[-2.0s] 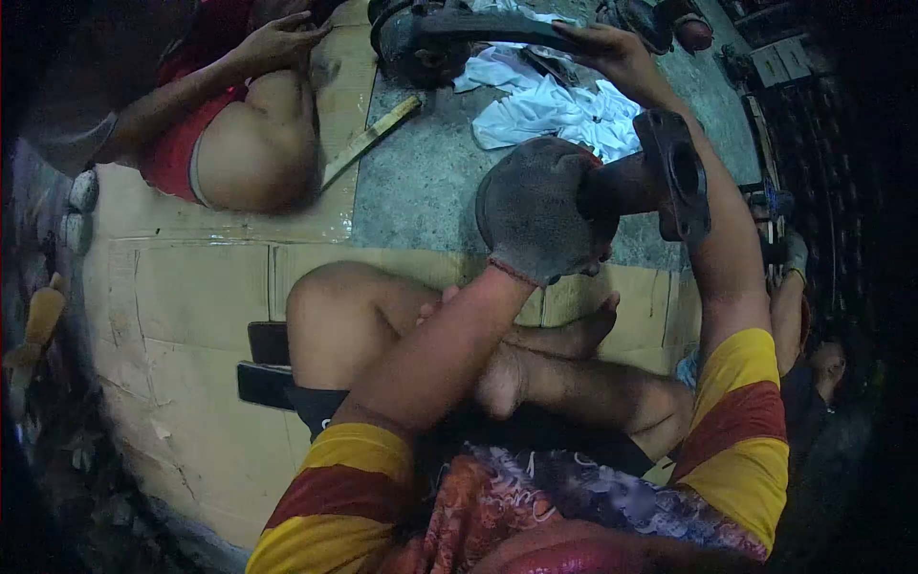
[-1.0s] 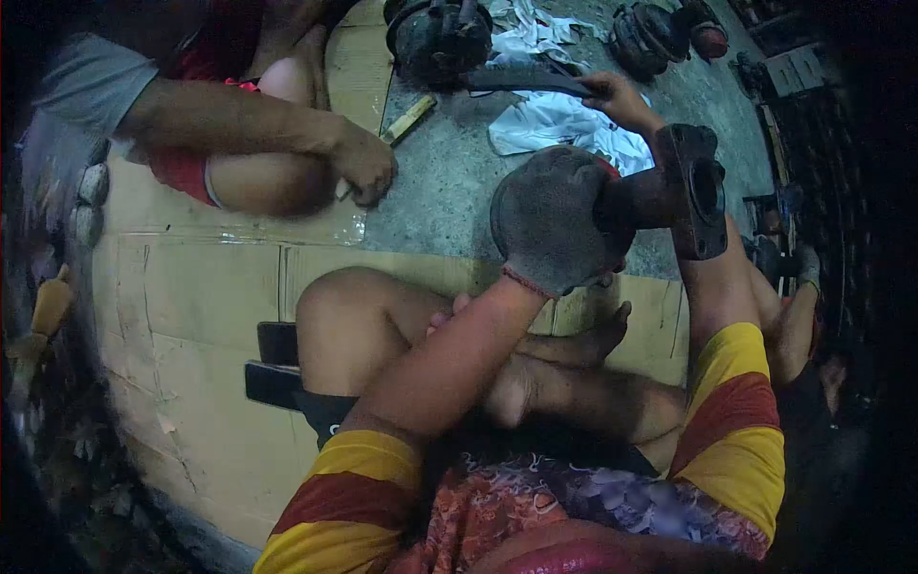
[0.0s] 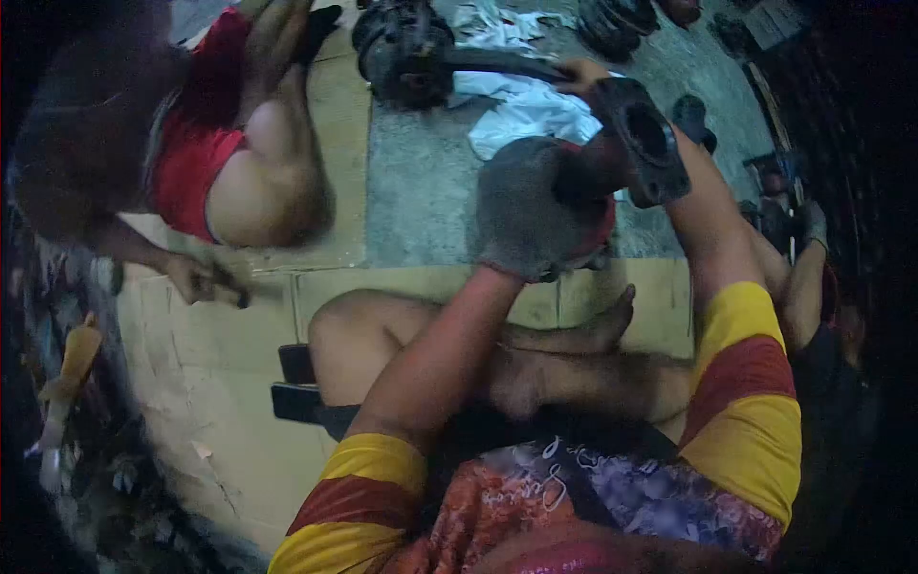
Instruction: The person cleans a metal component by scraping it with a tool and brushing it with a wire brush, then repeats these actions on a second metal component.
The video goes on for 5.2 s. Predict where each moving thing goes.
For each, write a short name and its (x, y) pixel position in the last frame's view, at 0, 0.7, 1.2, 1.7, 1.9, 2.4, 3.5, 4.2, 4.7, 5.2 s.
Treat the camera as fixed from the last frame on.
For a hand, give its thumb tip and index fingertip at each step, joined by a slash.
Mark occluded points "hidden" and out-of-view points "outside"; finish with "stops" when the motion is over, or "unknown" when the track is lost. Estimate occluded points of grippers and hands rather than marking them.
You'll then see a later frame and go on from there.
black wire brush: (505, 63) (651, 215) (645, 237) (639, 254) (631, 254) (634, 259) (643, 267) (628, 252) (632, 253) (748, 200)
red and gray metal component with flanged pipe: (588, 194) (595, 242) (578, 241) (578, 241) (576, 238) (575, 229) (562, 220) (590, 251) (591, 249) (579, 240)
left hand: (602, 197)/(580, 165) (602, 216)/(587, 189) (594, 223)/(561, 187) (592, 214)/(560, 185) (589, 213)/(558, 188) (592, 227)/(566, 200) (586, 226)/(558, 202) (590, 225)/(575, 196) (579, 237)/(587, 202) (567, 232)/(562, 177)
right hand: (555, 89)/(549, 76) (656, 250)/(660, 245) (657, 271)/(666, 257) (650, 287)/(656, 285) (638, 293)/(644, 290) (639, 296)/(645, 296) (644, 296)/(649, 293) (641, 287)/(646, 284) (653, 286)/(655, 280) (748, 243)/(732, 246)

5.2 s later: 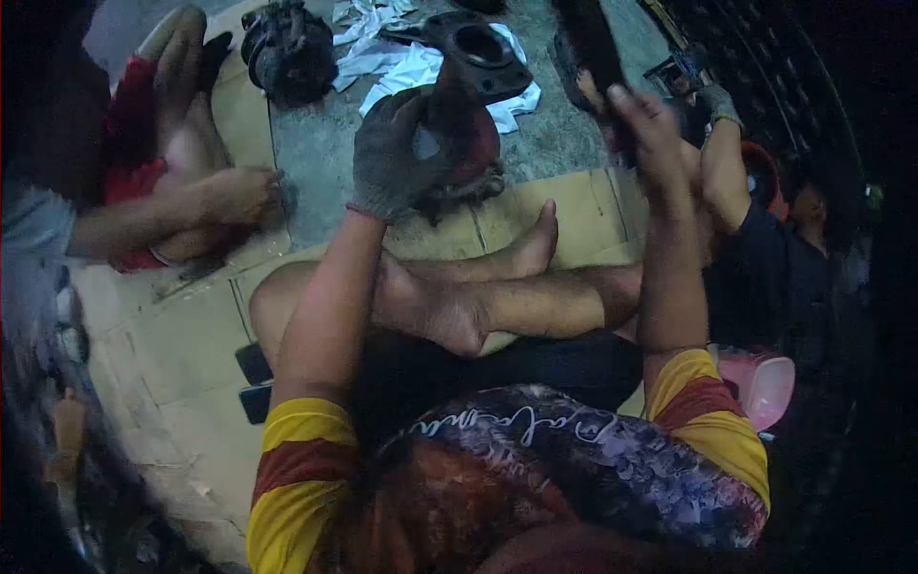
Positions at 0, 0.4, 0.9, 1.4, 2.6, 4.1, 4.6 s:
black wire brush: (598, 55) (497, 21) (475, 137) (374, 100) (561, 177) (520, 129) (529, 139)
red and gray metal component with flanged pipe: (462, 143) (448, 143) (455, 152) (442, 154) (449, 145) (345, 163) (379, 165)
left hand: (450, 140)/(430, 97) (444, 137)/(428, 97) (447, 142)/(431, 106) (437, 140)/(424, 105) (444, 109)/(424, 85) (271, 128)/(283, 127) (310, 104)/(316, 93)
right hand: (611, 86)/(603, 99) (552, 63)/(567, 58) (583, 181)/(588, 121) (420, 103)/(434, 55) (573, 195)/(580, 194) (534, 168)/(540, 160) (537, 167)/(542, 157)

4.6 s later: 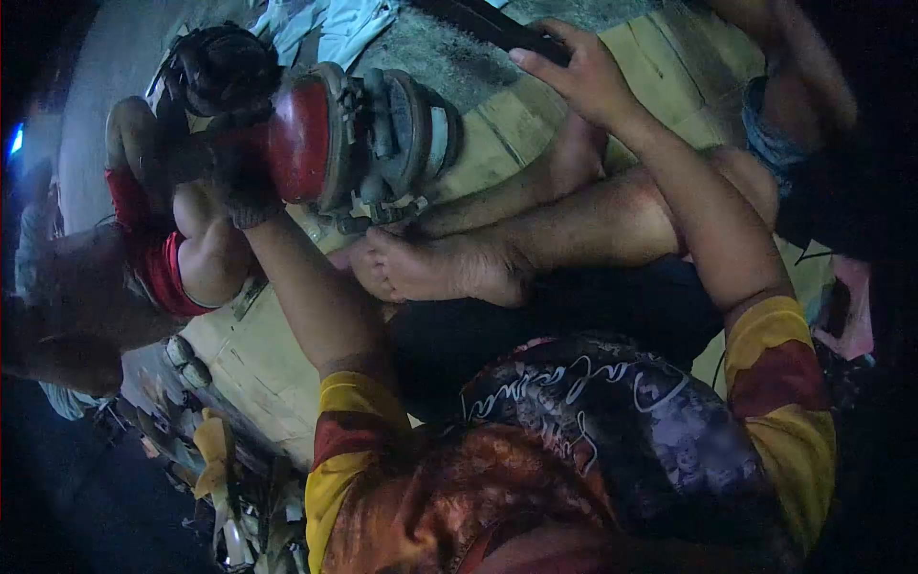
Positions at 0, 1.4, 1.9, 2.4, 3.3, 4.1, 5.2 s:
black wire brush: (491, 24) (466, 59) (395, 60) (487, 98) (463, 9) (513, 51) (542, 31)
red and gray metal component with flanged pipe: (337, 139) (374, 128) (355, 132) (385, 114) (442, 99) (433, 90) (356, 98)
left hand: (224, 145)/(231, 122) (302, 79)/(276, 74) (298, 117)/(287, 115) (362, 89)/(332, 84) (439, 76)/(391, 55) (426, 63)/(385, 54) (327, 46)/(305, 35)
right hand: (514, 59)/(527, 37) (509, 115)/(532, 94) (433, 113)/(442, 59) (511, 144)/(513, 84) (506, 57)/(504, 15) (552, 106)/(548, 53) (575, 86)/(569, 43)

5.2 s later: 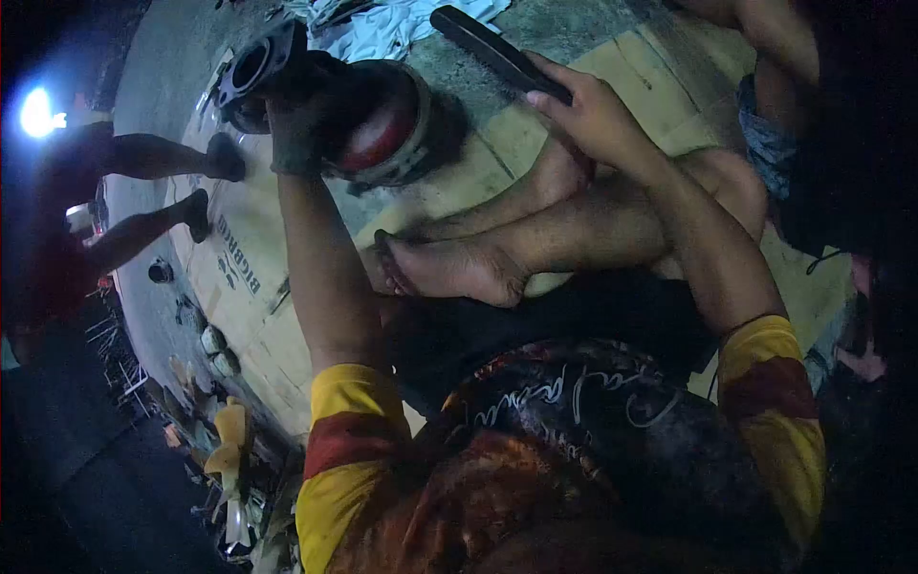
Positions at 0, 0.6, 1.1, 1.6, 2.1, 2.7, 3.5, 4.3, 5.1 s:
black wire brush: (501, 55) (455, 134) (437, 111) (461, 116) (381, 46) (394, 55) (457, 141) (450, 142) (448, 157)
red and gray metal component with flanged pipe: (361, 122) (371, 127) (341, 151) (344, 158) (337, 159) (344, 152) (349, 152) (356, 148) (356, 141)
left hand: (337, 82)/(321, 72) (357, 102)/(319, 92) (323, 125)/(303, 127) (313, 129)/(297, 126) (312, 128)/(294, 126) (319, 126)/(295, 125) (324, 124)/(303, 125) (328, 115)/(304, 118) (337, 116)/(306, 116)
right hand: (532, 98)/(529, 61) (478, 153)/(486, 113) (444, 134)/(445, 98) (496, 159)/(494, 112) (405, 69)/(384, 53) (421, 96)/(423, 58) (467, 183)/(470, 146) (463, 183)/(468, 137) (462, 203)/(467, 151)

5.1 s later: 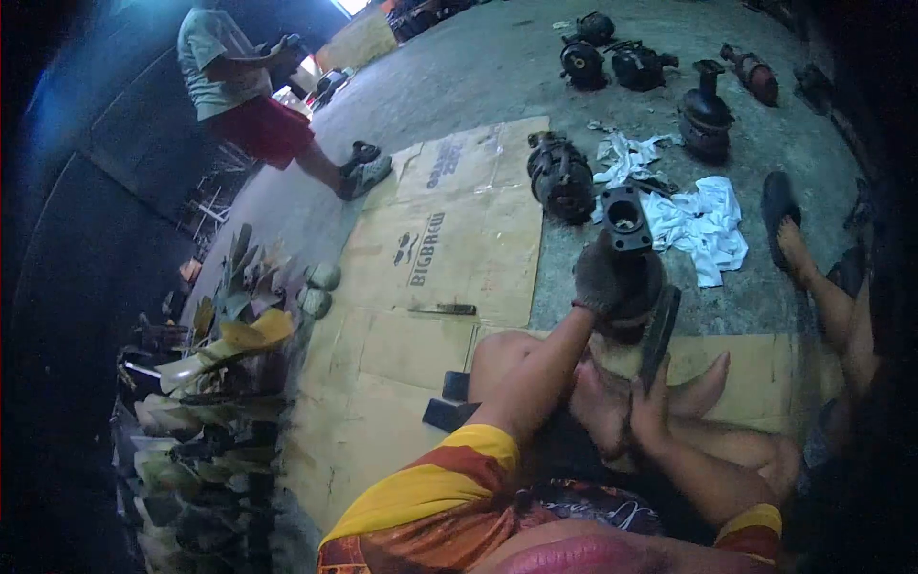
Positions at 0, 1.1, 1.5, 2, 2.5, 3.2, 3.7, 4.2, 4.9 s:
black wire brush: (658, 337) (664, 330) (644, 335) (669, 321) (677, 337) (677, 327) (663, 330) (644, 332) (603, 319)
red and gray metal component with flanged pipe: (628, 281) (629, 284) (626, 278) (634, 279) (640, 279) (612, 256) (592, 263) (548, 286) (544, 289)
left hand: (634, 258)/(616, 238) (632, 256)/(619, 238) (638, 258)/(626, 245) (646, 256)/(629, 240) (652, 247)/(634, 228) (613, 202)/(611, 189) (567, 223)/(565, 225) (504, 262)/(515, 258) (495, 265)/(503, 261)
right hand: (644, 369)/(670, 343) (643, 369)/(672, 337) (634, 371)/(660, 337) (657, 345)/(675, 333) (657, 353)/(668, 345) (665, 341)/(679, 332) (650, 347)/(660, 343) (639, 360)/(646, 349) (606, 359)/(622, 327)

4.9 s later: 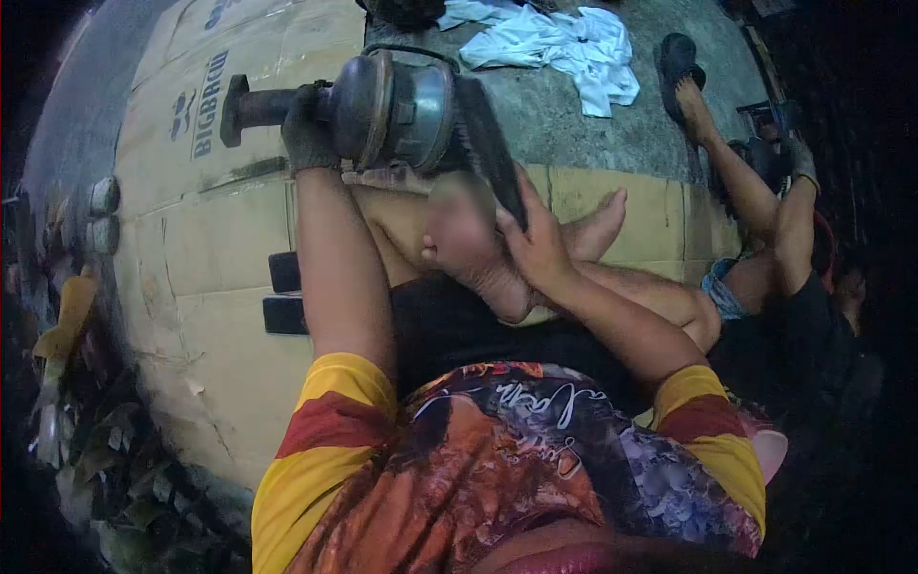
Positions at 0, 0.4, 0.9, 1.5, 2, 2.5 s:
black wire brush: (491, 149) (419, 46) (433, 48) (440, 82) (433, 39) (438, 42)
left hand: (308, 90)/(319, 82) (308, 94)/(320, 88) (315, 92)/(326, 90) (315, 96)/(328, 90) (325, 93)/(321, 94) (326, 92)/(323, 95)
right hand: (502, 205)/(519, 161) (433, 85)/(448, 59) (444, 95)/(457, 73) (443, 131)/(466, 87) (447, 99)/(465, 58) (457, 106)/(474, 57)

